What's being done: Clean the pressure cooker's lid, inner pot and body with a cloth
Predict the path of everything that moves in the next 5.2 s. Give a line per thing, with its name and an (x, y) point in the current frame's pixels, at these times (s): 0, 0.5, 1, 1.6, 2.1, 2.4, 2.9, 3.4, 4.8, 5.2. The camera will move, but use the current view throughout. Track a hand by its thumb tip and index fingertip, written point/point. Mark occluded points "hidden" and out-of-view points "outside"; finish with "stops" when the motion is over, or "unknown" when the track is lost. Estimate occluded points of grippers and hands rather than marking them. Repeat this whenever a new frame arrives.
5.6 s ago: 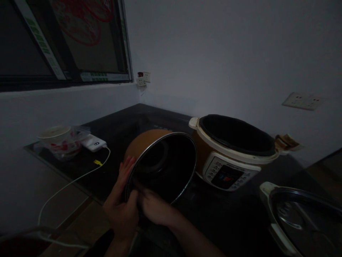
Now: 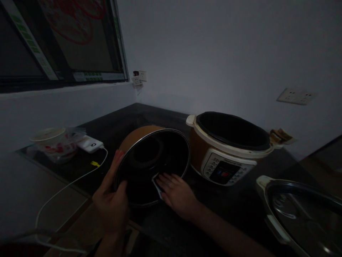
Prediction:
orange inner pot with black interior: (152, 165) (152, 162) (153, 164) (154, 166) (151, 166) (150, 166) (151, 161) (159, 164) (154, 162) (152, 163)
small dark cloth with light edge: (158, 183) (149, 185) (159, 183) (132, 192) (167, 178) (163, 182) (154, 188) (133, 168) (131, 181) (166, 183)
right hand: (160, 193)/(156, 179) (151, 192)/(146, 181) (160, 197)/(157, 180) (132, 213)/(132, 187) (170, 184)/(165, 174) (167, 188)/(161, 180) (158, 196)/(151, 184) (131, 166)/(122, 158) (132, 191)/(126, 177) (165, 195)/(163, 177)

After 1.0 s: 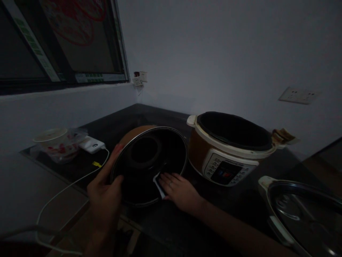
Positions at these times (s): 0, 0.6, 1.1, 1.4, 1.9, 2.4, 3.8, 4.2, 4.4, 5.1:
small dark cloth with light edge: (160, 183) (133, 193) (168, 178) (164, 182) (156, 189) (134, 169) (132, 181) (167, 183) (178, 162) (154, 182)
right hand: (162, 197)/(158, 180) (133, 214)/(133, 187) (172, 184)/(166, 175) (168, 189)/(162, 180) (159, 196)/(152, 185) (132, 167)/(123, 158) (133, 191)/(128, 177) (166, 196)/(164, 178) (176, 179)/(176, 165) (152, 191)/(151, 180)

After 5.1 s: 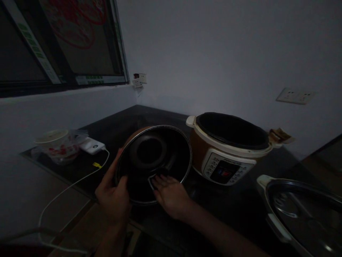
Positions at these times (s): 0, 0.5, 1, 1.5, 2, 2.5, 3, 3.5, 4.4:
orange inner pot with black interior: (153, 164) (159, 170) (158, 169) (161, 169) (165, 170) (161, 168) (158, 168) (156, 166) (150, 168)
small dark cloth with light edge: (154, 181) (180, 149) (136, 180) (155, 178) (178, 145) (140, 187) (180, 169) (138, 193) (149, 190)
left hand: (130, 170)/(120, 153) (133, 172)/(132, 149) (132, 175)/(128, 153) (136, 173)/(134, 153) (144, 171)/(151, 150) (136, 174)/(138, 152) (132, 165)/(136, 143) (131, 165)/(134, 141) (128, 177)/(108, 161)
right hand: (153, 190)/(151, 180) (178, 160)/(172, 151) (140, 183)/(131, 174) (157, 186)/(151, 175) (179, 154)/(173, 145) (139, 200)/(134, 183) (184, 183)/(176, 173) (144, 206)/(138, 189) (152, 203)/(147, 191)

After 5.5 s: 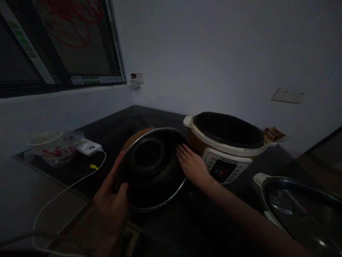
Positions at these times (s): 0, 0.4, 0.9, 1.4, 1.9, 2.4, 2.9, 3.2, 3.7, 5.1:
orange inner pot with black interior: (153, 168) (155, 168) (157, 171) (160, 171) (158, 171) (159, 170) (163, 171) (159, 171) (155, 172) (150, 163)
small dark cloth with light edge: (179, 148) (158, 185) (166, 172) (177, 152) (134, 189) (178, 155) (174, 162) (138, 183) (145, 182) (147, 176)
left hand: (128, 176)/(120, 156) (132, 177)/(123, 158) (134, 181)/(132, 160) (138, 181)/(138, 159) (135, 185)/(129, 166) (136, 180)/(134, 157) (140, 179)/(140, 159) (135, 180)/(130, 160) (130, 179)/(121, 162) (122, 173)/(113, 153)
right hand: (177, 163)/(174, 152) (160, 195)/(154, 184) (164, 182)/(160, 172) (175, 162)/(168, 153) (138, 195)/(125, 183) (179, 169)/(173, 160) (174, 172)/(167, 164) (141, 192)/(134, 178) (148, 191)/(142, 184) (158, 182)/(147, 181)

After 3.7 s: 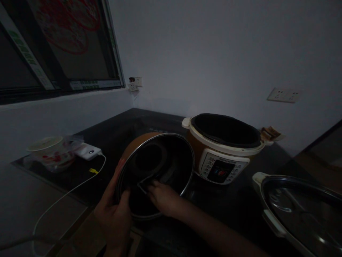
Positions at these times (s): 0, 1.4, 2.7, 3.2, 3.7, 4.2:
orange inner pot with black interior: (156, 174) (150, 166) (155, 167) (152, 165) stops
small dark cloth with light edge: (145, 185) (148, 179) (144, 180) (130, 148) (159, 145) (160, 146)
left hand: (130, 181)/(121, 165) (123, 176)/(113, 156) (128, 175)/(118, 156) (126, 175)/(115, 155) (127, 178)/(112, 158) (127, 179)/(112, 159)
right hand: (148, 194)/(142, 187) (159, 184)/(148, 184) (153, 187)/(145, 188) (132, 164)/(126, 150) (163, 156)/(161, 146) (164, 153)/(160, 149)

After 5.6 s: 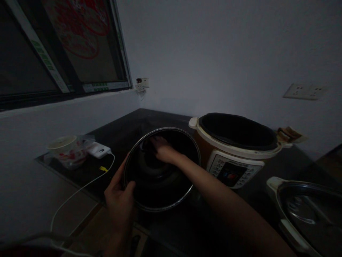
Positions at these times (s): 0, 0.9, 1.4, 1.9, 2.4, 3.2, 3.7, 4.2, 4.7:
small dark cloth with light edge: (148, 145) (152, 180) (149, 145) (150, 173) (171, 162) (161, 145) (149, 179) (154, 178) (162, 143)
left hand: (137, 178)/(129, 157) (134, 179)/(124, 158) (135, 177)/(127, 156) (135, 179)/(127, 157) (135, 177)/(125, 156) (135, 178)/(125, 158) (134, 180)/(123, 159) (132, 180)/(122, 160) (135, 178)/(127, 157)
right hand: (154, 151)/(146, 143) (160, 183)/(153, 185) (159, 148)/(148, 141) (157, 177)/(151, 175) (169, 168)/(170, 165) (166, 146)/(160, 140) (151, 186)/(149, 178) (156, 185)/(155, 179) (162, 147)/(162, 140)

